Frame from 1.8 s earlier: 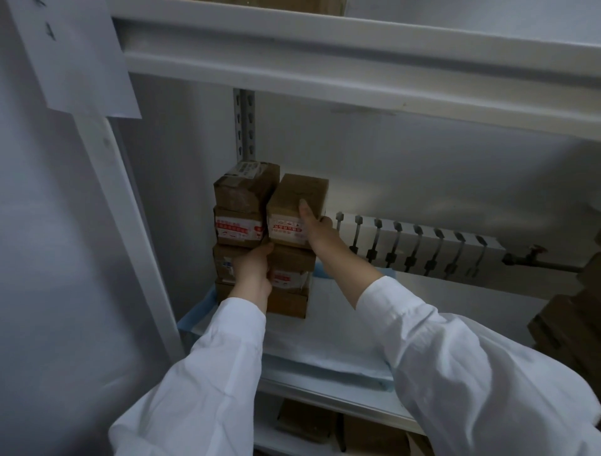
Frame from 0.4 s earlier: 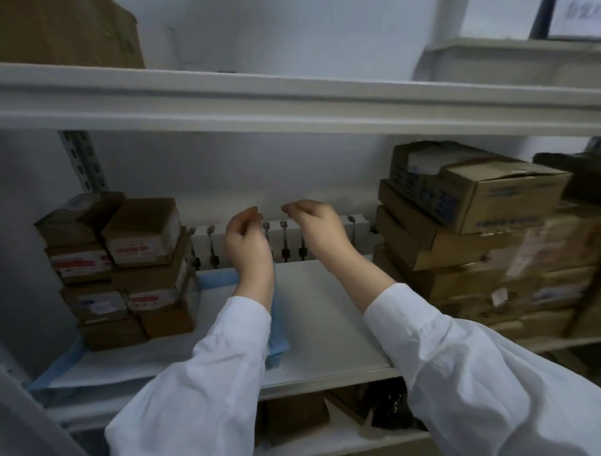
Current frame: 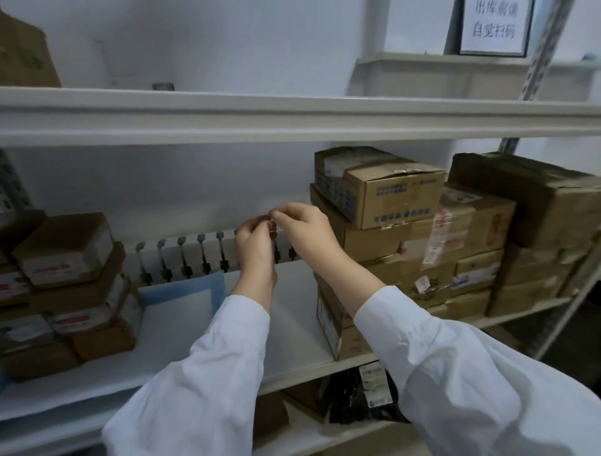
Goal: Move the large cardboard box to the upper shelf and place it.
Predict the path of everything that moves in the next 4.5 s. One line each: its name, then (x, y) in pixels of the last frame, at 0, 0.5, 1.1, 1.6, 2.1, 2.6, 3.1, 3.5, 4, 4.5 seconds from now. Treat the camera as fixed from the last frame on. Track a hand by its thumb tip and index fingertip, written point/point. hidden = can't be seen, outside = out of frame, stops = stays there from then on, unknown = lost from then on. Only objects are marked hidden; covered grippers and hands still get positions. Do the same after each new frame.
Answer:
small box with blue printing: (377, 186) (377, 186) (377, 186) (390, 187) (366, 183) (244, 215) (176, 273) (162, 303) (160, 319) (163, 330)
left hand: (267, 225)/(275, 216) (306, 193)/(314, 193) (337, 174)/(330, 174) (379, 146)/(382, 174) (343, 153)/(324, 177) (195, 218)/(205, 226) (134, 271)/(139, 277) (132, 309)/(139, 316) (134, 334)/(143, 337) (144, 288)/(157, 287)
right hand: (275, 210)/(268, 216) (318, 185)/(307, 184) (382, 151)/(371, 146) (431, 158)/(423, 176) (398, 150)/(395, 160) (273, 196)/(268, 195) (198, 263)/(200, 266) (182, 312)/(181, 309) (188, 328)/(185, 328) (196, 283)/(196, 286)

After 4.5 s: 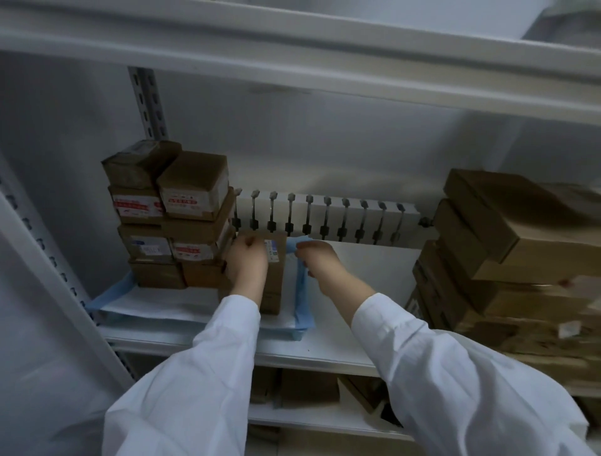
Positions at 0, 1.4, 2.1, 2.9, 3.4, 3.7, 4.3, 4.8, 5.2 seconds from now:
flat plain brown box: (521, 216) (523, 207) (428, 201) (350, 218) (260, 247) (249, 260) (252, 282) stops
plain brown box with white side sticker: (502, 260) (502, 260) (507, 242) (415, 193) (311, 211) (278, 220) (255, 233) (250, 239) (247, 238)
left hand: (252, 240)/(263, 242) (551, 202)/(477, 212) (407, 206)/(393, 198) (347, 238)/(323, 225) (249, 253)/(251, 252) (234, 256)/(233, 257) (207, 249)/(221, 255) (219, 242)/(221, 244) (220, 241)/(213, 249)
right hand: (299, 249)/(297, 252) (567, 216)/(592, 217) (478, 279)/(492, 218) (417, 252)/(416, 200) (312, 266)/(316, 219) (270, 251)/(277, 205) (236, 254)/(236, 228) (264, 242)/(270, 246) (262, 235)/(272, 240)

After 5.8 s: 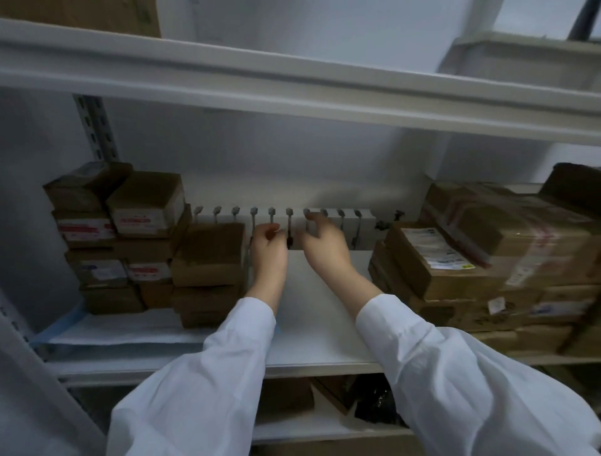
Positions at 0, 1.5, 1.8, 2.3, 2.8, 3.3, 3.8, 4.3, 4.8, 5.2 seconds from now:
small box with white-and-yellow shipping label: (433, 260) (391, 247) (404, 252) (388, 254) (344, 223) (241, 203) (203, 182) (209, 184) (209, 190) (203, 190)
small box with dark taped patch: (423, 303) (423, 303) (416, 303) (413, 293) (383, 253) (303, 232) (233, 231) (215, 236) (209, 247) (206, 247)
left hand: (280, 232)/(280, 225) (379, 252)/(385, 254) (394, 256)/(402, 257) (372, 253)/(386, 258) (321, 237)/(336, 232) (209, 206)/(222, 210) (160, 167)/(179, 178) (165, 166)/(177, 191) (152, 169)/(166, 200) (141, 184)/(150, 194)
right hand: (300, 226)/(306, 211) (446, 273)/(452, 257) (448, 283)/(462, 273) (441, 274)/(444, 275) (410, 244)/(418, 252) (328, 224)/(315, 228) (251, 208)/(251, 219) (237, 205)/(225, 226) (236, 203)/(221, 228) (237, 213)/(216, 235)

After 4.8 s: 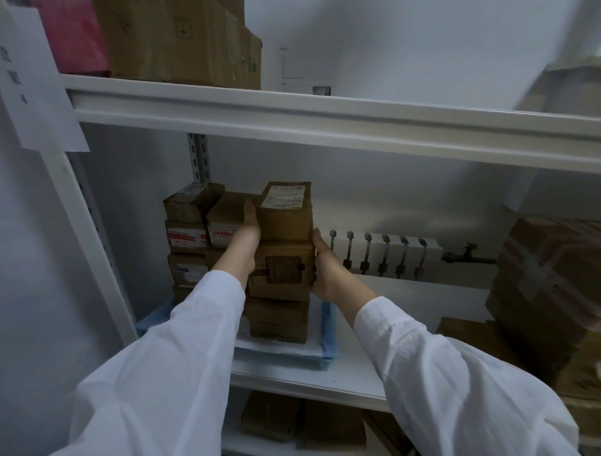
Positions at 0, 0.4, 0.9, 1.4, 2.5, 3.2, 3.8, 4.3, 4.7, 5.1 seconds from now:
small box marked 1650: (474, 337) (474, 337) (474, 337) (474, 337) (476, 342) (396, 240) (329, 182) (290, 179) (276, 179) (278, 179)
left hand: (247, 192)/(250, 219) (237, 204)/(239, 212) (293, 197)/(289, 186) (428, 266)/(434, 270) (472, 337)/(456, 330) (395, 235)/(362, 227) (322, 174)/(302, 161) (284, 175)/(267, 159) (267, 177)/(248, 169) (270, 182)/(238, 182)
right hand: (312, 225)/(293, 246) (312, 234)/(290, 253) (365, 231)/(353, 238) (472, 290)/(465, 283) (485, 321)/(483, 325) (419, 227)/(418, 220) (344, 178)/(350, 163) (307, 177)/(317, 154) (295, 180)/(305, 175) (288, 190)/(306, 191)

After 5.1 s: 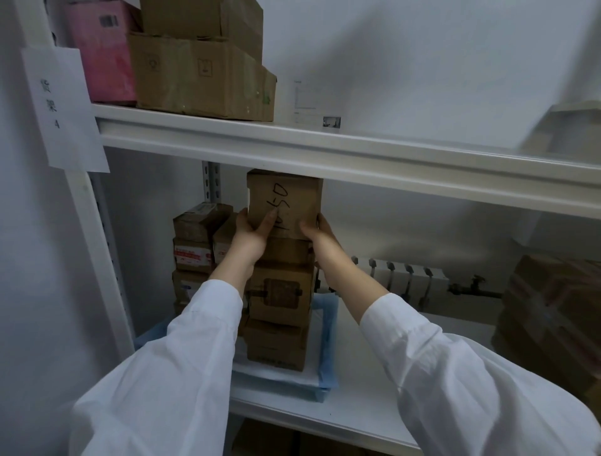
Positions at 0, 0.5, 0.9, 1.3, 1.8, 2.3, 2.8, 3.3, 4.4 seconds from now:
small box marked 1650: (284, 204) (270, 199) stops
large box with red-and-white tape: (554, 306) (554, 306) (554, 306) (554, 306) (538, 309) (523, 307) (455, 299) (440, 258) outside
left hand: (275, 207)/(245, 205) (304, 220)/(273, 197) (410, 254)/(426, 251) (524, 304)/(533, 305) outside/(599, 332) outside (497, 275)/(489, 314) (458, 239)/(448, 299) unknown
right hand: (292, 217)/(310, 217) (335, 227)/(341, 219) (466, 258)/(451, 253) outside outside outside outside outside/(586, 291) outside

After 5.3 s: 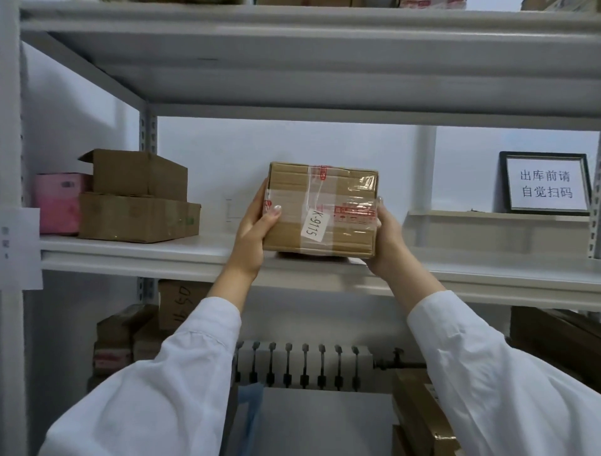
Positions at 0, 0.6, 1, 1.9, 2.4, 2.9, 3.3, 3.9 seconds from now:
large box with red-and-white tape: (321, 211) (312, 222) (305, 223) stops
box with black Chinese characters and white sticker: (424, 414) (424, 414) (424, 414) (463, 430) (461, 431) (424, 391) (359, 376) (275, 303)
left hand: (281, 207)/(279, 184) (273, 237)/(254, 215) (318, 292)/(295, 280) (426, 389)/(408, 392) (441, 401)/(442, 424) (415, 360)/(385, 360) (348, 340)/(309, 346) (277, 255)/(223, 259)
right hand: (373, 197)/(342, 212) (342, 232)/(339, 223) (389, 286)/(380, 290) (468, 392)/(482, 397) (470, 394)/(478, 400) (441, 361)/(452, 362) (372, 323)/(386, 312) (303, 245)/(308, 237)

